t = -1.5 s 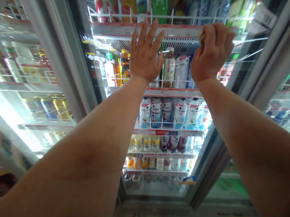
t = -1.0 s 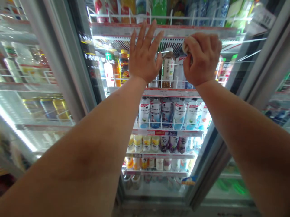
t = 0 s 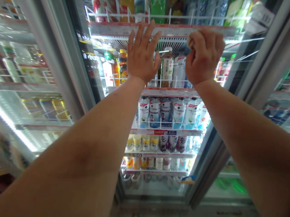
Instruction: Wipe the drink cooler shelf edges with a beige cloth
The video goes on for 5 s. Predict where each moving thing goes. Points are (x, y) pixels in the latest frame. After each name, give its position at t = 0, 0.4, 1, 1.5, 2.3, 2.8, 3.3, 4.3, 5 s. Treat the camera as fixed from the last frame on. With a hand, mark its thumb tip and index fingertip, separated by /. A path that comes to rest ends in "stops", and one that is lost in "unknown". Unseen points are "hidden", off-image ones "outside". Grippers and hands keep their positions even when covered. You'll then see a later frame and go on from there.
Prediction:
beige patterned cloth: (192, 42) (192, 41) (186, 45) (188, 33) (186, 30) (172, 43) (174, 43) (200, 39) hidden
left hand: (158, 57)/(168, 32) (158, 58)/(168, 31) (158, 55)/(165, 34) (157, 60)/(169, 31) (157, 57)/(165, 34) (156, 57)/(165, 35) (154, 59)/(164, 35) (150, 58)/(157, 33) (152, 57)/(152, 38)
right hand: (192, 55)/(186, 40) (193, 53)/(187, 37) (189, 54)/(180, 43) (195, 40)/(181, 34) (186, 43)/(181, 28) (176, 50)/(169, 42) (175, 49)/(170, 41) (197, 49)/(200, 32) (189, 44)/(190, 32)

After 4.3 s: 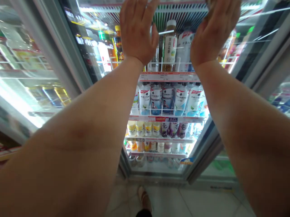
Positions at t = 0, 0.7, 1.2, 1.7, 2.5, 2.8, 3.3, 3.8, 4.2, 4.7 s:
beige patterned cloth: (210, 4) hidden hidden hidden hidden hidden hidden hidden (165, 25) (155, 53)
left hand: (149, 35)/outside (151, 33)/(150, 6) (152, 29)/(151, 13) (152, 30)/(152, 15) (152, 29)/(147, 15) (154, 27)/(149, 13) (155, 26)/(152, 3) (166, 37)/(161, 5) (161, 30)/(163, 13) (159, 67)/(162, 56)
right hand: (205, 19)/outside (195, 11)/outside (195, 20)/(193, 5) unknown

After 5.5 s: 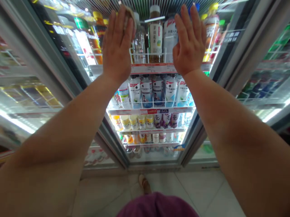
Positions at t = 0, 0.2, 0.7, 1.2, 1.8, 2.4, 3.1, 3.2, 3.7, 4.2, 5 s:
beige patterned cloth: (127, 21) (145, 55) (147, 53) (129, 33) (112, 28) (141, 60) (122, 31) (141, 58) (142, 62) (137, 52) (156, 49)
left hand: (132, 44)/(136, 27) (144, 63)/(153, 57) (149, 74)/(155, 59) (140, 70)/(141, 46) (132, 68)/(129, 39) (144, 82)/(147, 65) (138, 69)/(138, 46) (144, 81)/(147, 63) (143, 84)/(148, 68) (141, 75)/(145, 58) (147, 60)/(159, 47)
right hand: (181, 47)/(172, 15) (180, 47)/(173, 15) (179, 45)/(175, 16) (180, 47)/(176, 16) (181, 47)/(176, 16) (180, 48)/(173, 17) (180, 47)/(176, 17) (179, 48)/(175, 18) (180, 48)/(174, 17) (179, 49)/(172, 17) (169, 50)/(176, 13)

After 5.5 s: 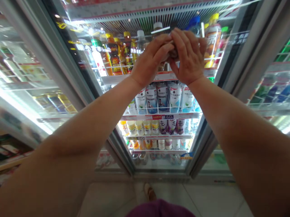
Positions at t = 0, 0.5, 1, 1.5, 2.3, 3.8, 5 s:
beige patterned cloth: (172, 53) (174, 39) (172, 44) (178, 21) (187, 19) (165, 40) (158, 45)
left hand: (169, 56)/(177, 49) (136, 62)/(129, 38) (133, 64)/(130, 41) (132, 65)/(131, 41) (132, 66)/(129, 41) (130, 65)/(130, 41) (130, 66)/(130, 41)
right hand: (171, 58)/(171, 34) (181, 52)/(175, 30) (174, 57)/(168, 42) (177, 31)/(172, 8) (188, 33)/(192, 4) (169, 55)/(161, 40) (162, 66)/(153, 52)

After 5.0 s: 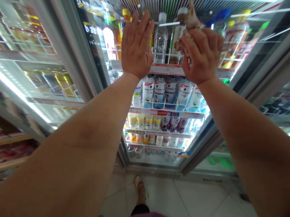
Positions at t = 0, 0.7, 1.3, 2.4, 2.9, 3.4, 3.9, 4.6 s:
beige patterned cloth: (188, 31) (212, 25) (189, 29) (191, 34) (198, 31) (188, 38) (187, 41) (162, 86)
left hand: (148, 51)/(156, 21) (149, 50)/(154, 21) (148, 50)/(153, 22) (151, 53)/(154, 24) (152, 52)/(153, 24) (152, 52)/(155, 23) (151, 53)/(158, 23) (137, 89)/(147, 77)
right hand: (185, 57)/(179, 39) (204, 44)/(206, 20) (188, 56)/(184, 34) (191, 52)/(188, 36) (195, 50)/(195, 34) (185, 58)/(184, 41) (187, 60)/(183, 44) (166, 93)/(161, 82)

